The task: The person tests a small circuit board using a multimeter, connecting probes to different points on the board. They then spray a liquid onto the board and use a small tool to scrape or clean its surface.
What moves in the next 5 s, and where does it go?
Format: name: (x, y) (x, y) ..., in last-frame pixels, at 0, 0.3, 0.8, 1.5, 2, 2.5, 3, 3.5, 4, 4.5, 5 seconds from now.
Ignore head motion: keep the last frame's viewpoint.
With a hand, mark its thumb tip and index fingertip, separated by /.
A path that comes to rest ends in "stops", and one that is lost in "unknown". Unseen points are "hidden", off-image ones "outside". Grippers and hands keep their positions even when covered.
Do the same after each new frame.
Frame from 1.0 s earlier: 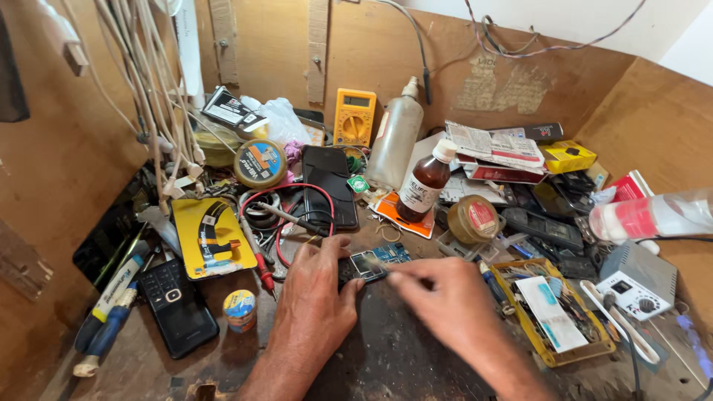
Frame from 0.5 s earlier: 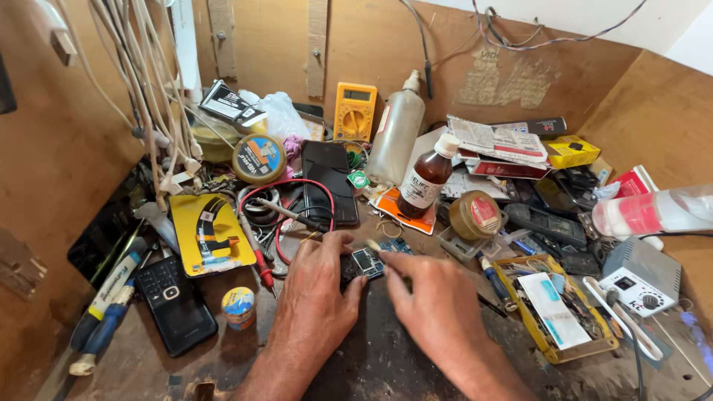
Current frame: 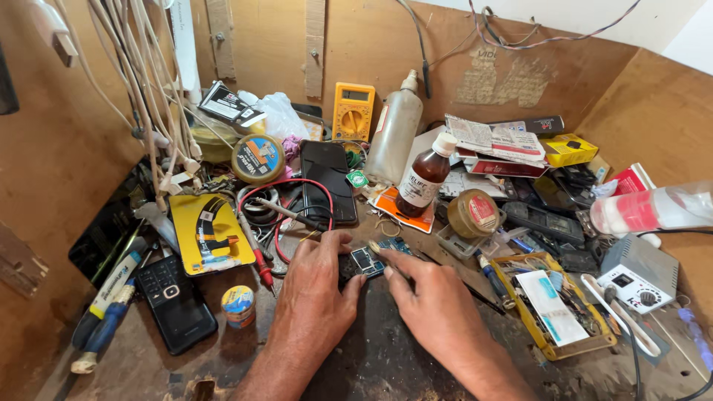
small cleaning brush with green handle: (388, 260) (385, 266) (402, 259) (389, 271) (399, 266) (390, 266) (388, 263) (391, 259) (391, 263) (397, 282) (411, 277)
right hand: (388, 271)/(386, 251) (388, 277)/(380, 260) (407, 268)/(400, 246) (385, 284)/(388, 261) (390, 286)/(388, 264) (388, 286)/(386, 261) (386, 279)/(385, 256) (386, 278)/(384, 257) (389, 281)/(387, 261) (399, 296)/(395, 272) (413, 291)/(410, 264)

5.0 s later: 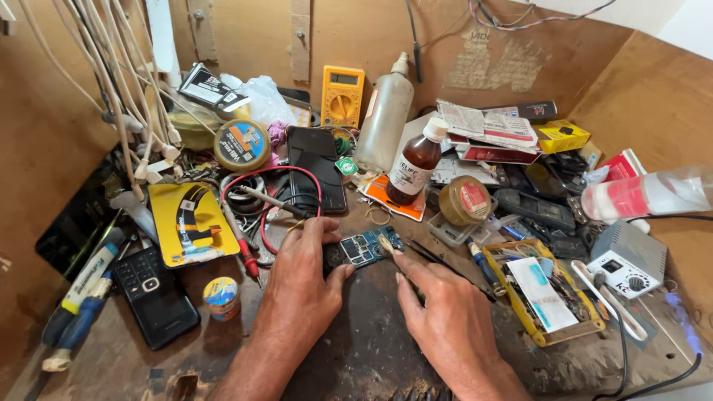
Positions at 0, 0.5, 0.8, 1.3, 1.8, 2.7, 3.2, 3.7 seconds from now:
small cleaning brush with green handle: (401, 264) (412, 262) (435, 269) (439, 262) (432, 253) (422, 254) (410, 266) (408, 264)
right hand: (402, 279)/(400, 251) (410, 273)/(410, 251) (428, 280)/(428, 257) (431, 271)/(437, 250) (426, 265)/(426, 242) (414, 264)/(418, 242) (408, 275)/(409, 251) (397, 280)/(396, 255)

